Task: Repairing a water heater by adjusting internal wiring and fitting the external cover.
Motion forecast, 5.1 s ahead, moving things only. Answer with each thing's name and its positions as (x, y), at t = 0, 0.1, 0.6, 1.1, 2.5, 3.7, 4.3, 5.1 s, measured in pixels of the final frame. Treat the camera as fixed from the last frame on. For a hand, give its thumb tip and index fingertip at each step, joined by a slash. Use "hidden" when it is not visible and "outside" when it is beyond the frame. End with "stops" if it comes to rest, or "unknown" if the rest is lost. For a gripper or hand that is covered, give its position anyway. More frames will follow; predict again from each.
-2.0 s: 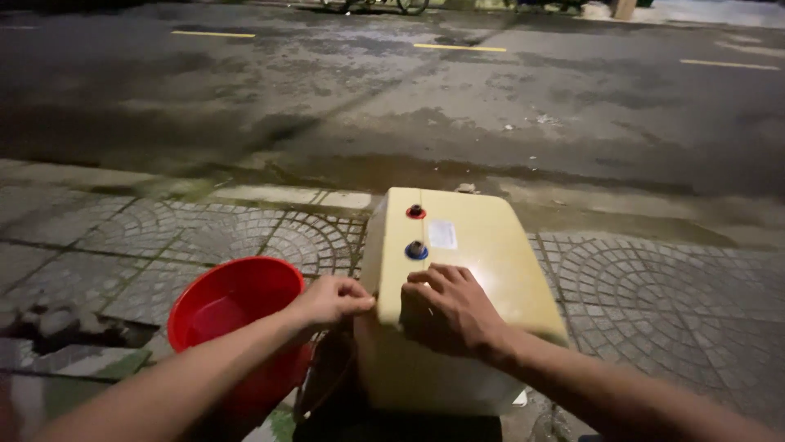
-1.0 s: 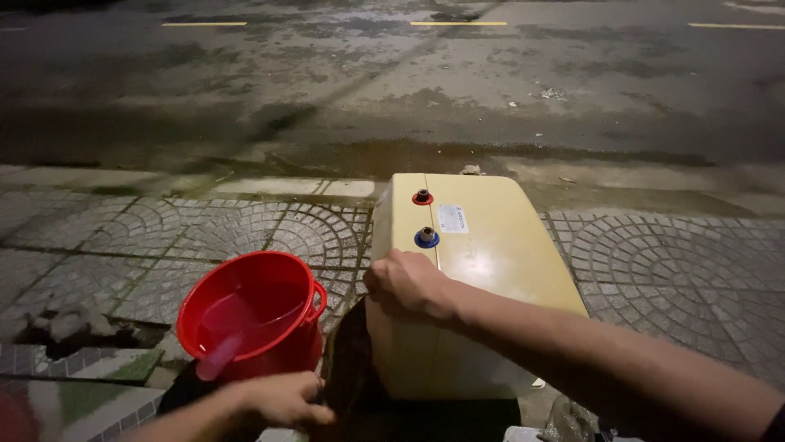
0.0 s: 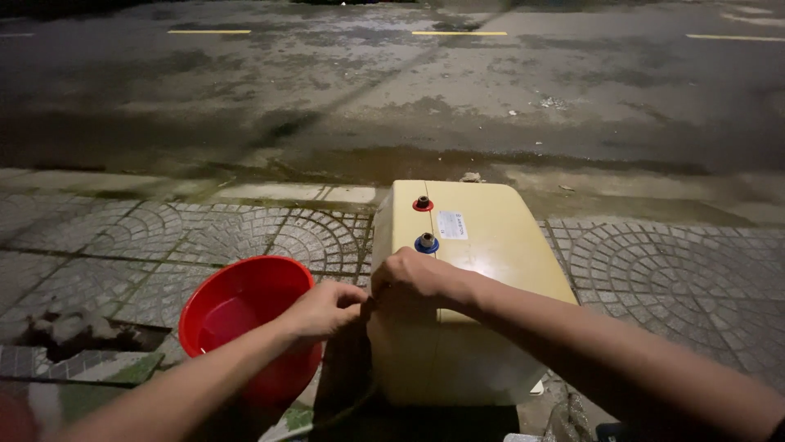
thin wire: (369, 301) (372, 302) (387, 290) (388, 291) (386, 293) (386, 295) (387, 296) (356, 289)
white power cord: (334, 415) (330, 408) (334, 415) (347, 411) (320, 404) (319, 423) (340, 428) (340, 419)
left hand: (368, 312)/(377, 310) (371, 312)/(378, 313) (385, 298)/(381, 296) (385, 300)/(390, 290) (376, 306)/(383, 294) (382, 299)/(384, 292) (386, 302)/(388, 296) (370, 320)/(366, 292)
right hand: (378, 297)/(386, 298) (382, 297)/(381, 296) (408, 282)/(403, 277) (409, 289)/(405, 279) (410, 301)/(405, 291) (409, 311)/(405, 297) (408, 309)/(405, 297) (374, 306)/(383, 301)

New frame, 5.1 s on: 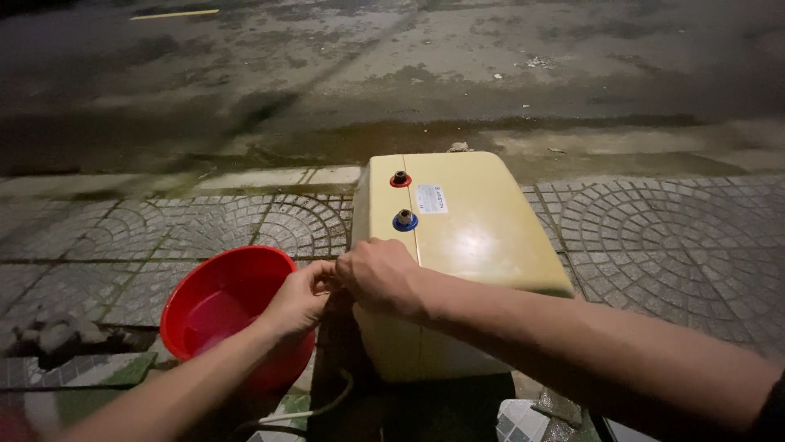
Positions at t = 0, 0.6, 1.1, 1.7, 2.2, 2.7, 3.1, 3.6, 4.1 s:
thin wire: (335, 275) (334, 283) (332, 280) (342, 278) (350, 283) (354, 276) (363, 278) (365, 278) (369, 275)
white power cord: (329, 406) (270, 406) (216, 406) (218, 406) (235, 409) (229, 410) (246, 408) (266, 405) (293, 404)
left hand: (352, 305)/(347, 277) (328, 288)/(328, 284) (322, 288)/(318, 296) (336, 286)/(343, 276) (336, 288)/(341, 284) (346, 277)/(348, 279) (352, 282)/(360, 274) (340, 287)/(354, 279) (350, 290)/(360, 278)
right hand: (355, 290)/(364, 285) (346, 269)/(359, 282) (348, 281)/(359, 285) (366, 265)/(373, 274) (394, 253)/(383, 246) (402, 256)/(401, 210) stops

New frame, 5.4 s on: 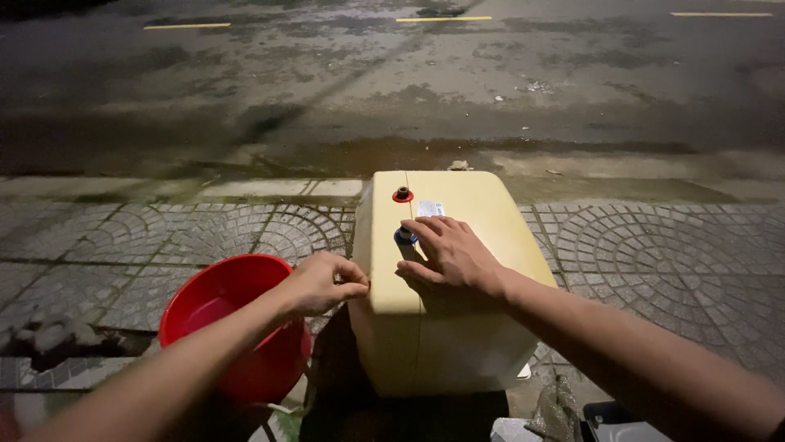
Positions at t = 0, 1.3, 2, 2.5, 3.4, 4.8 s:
white power cord: (294, 410) (309, 409) (323, 408) stops
right hand: (403, 267)/(401, 221) (450, 245)/(474, 204) (501, 233)/(497, 266) (499, 231)/(490, 268) (498, 231)/(497, 269) (496, 230)/(493, 275)

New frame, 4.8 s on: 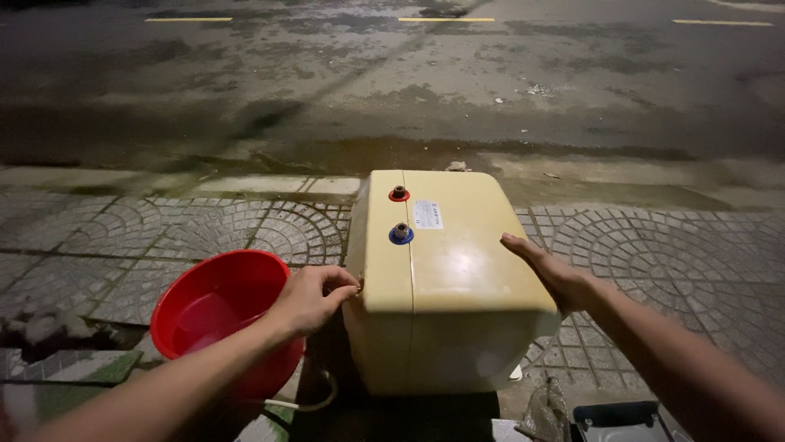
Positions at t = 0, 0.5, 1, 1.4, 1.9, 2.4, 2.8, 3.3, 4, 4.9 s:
cream water heater: (444, 279) (444, 279) (444, 279) (444, 279) (444, 279) (443, 278) (443, 280) (445, 273) (475, 300) (475, 300)
thin wire: (359, 286) (359, 285) (362, 282) (363, 281) (362, 282) (371, 287) (373, 288) (374, 290) (410, 215) (392, 247)
white power cord: (316, 406) (316, 406) (312, 403) (316, 402) (314, 402) (313, 409) (322, 420) (320, 411) (344, 433) outside
left hand: (354, 289)/(358, 285) (354, 287)/(358, 282) (360, 284)/(359, 281) (359, 284)/(361, 280) (359, 284)/(363, 279) (378, 292)/(372, 287) (375, 312)/(379, 312) (366, 304)/(373, 299) (383, 264)/(379, 253) (404, 244)/(379, 248)
right hand: (491, 233)/(488, 277) (489, 231)/(488, 277) (489, 232)/(488, 272) (484, 234)/(490, 269) (480, 235)/(491, 267) (490, 226)/(513, 239) (393, 317)/(374, 282) (400, 314)/(384, 281) (465, 183)/(466, 179) (384, 279)/(385, 314)

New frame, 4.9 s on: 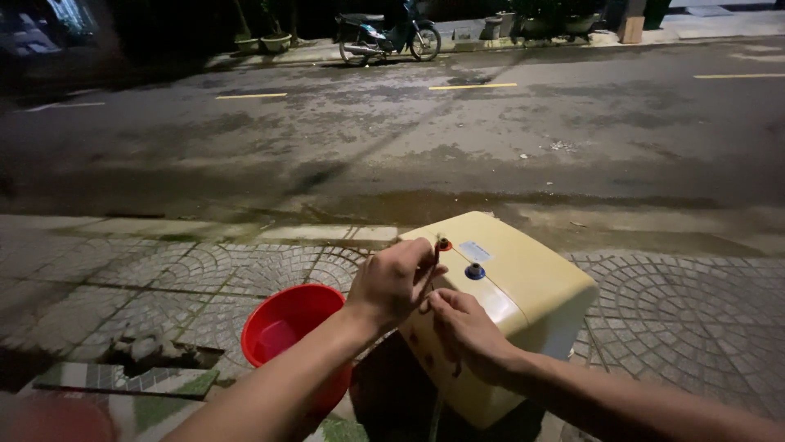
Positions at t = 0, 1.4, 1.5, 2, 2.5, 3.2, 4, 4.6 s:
cream water heater: (493, 309) (478, 295) (473, 295) stops
thin wire: (434, 268) (413, 288) (401, 281) (397, 300) (404, 301) stops
white power cord: (437, 415) (385, 399) (383, 391) (368, 387) (380, 379) (385, 383) (384, 380) (386, 369)
left hand: (443, 265)/(426, 267) (401, 292)/(398, 297) (390, 286)/(389, 290) (392, 302)/(392, 305) (401, 301)/(408, 299) (399, 304)/(408, 299) (399, 299)/(400, 300) (400, 301)/(401, 300)
right hand: (429, 292)/(430, 317) (455, 331)/(448, 266) (439, 323)/(437, 266) (422, 336)/(429, 278) stops

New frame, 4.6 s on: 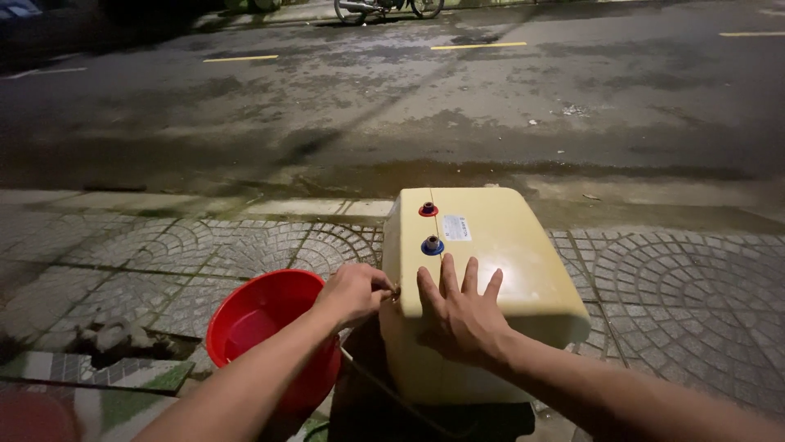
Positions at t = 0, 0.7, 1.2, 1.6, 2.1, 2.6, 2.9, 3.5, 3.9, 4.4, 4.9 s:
thin wire: (394, 292) (379, 288) (365, 295) (366, 293) (369, 283) (370, 289) (400, 297) (398, 292) stops
white power cord: (370, 378) (364, 388) (355, 393) (317, 387) (323, 392) (317, 404) stops
left hand: (388, 296)/(390, 294) (383, 303)/(379, 285) (360, 309)/(357, 306) (359, 294)/(358, 307) (361, 288)/(363, 278) (368, 298)/(368, 294) (395, 303)/(398, 298) (396, 298)/(399, 295) (395, 295)/(398, 293) (394, 296)/(398, 284) (398, 295)/(397, 292)
right hand: (421, 337)/(424, 274) (387, 299)/(390, 304) (394, 297)/(393, 296) (385, 302)/(393, 302) (391, 301)/(391, 288) (393, 300)/(387, 289) (417, 294)/(407, 271) (433, 283)/(400, 259) (432, 306)/(417, 277) (434, 283)/(399, 255) (428, 277)/(400, 259)

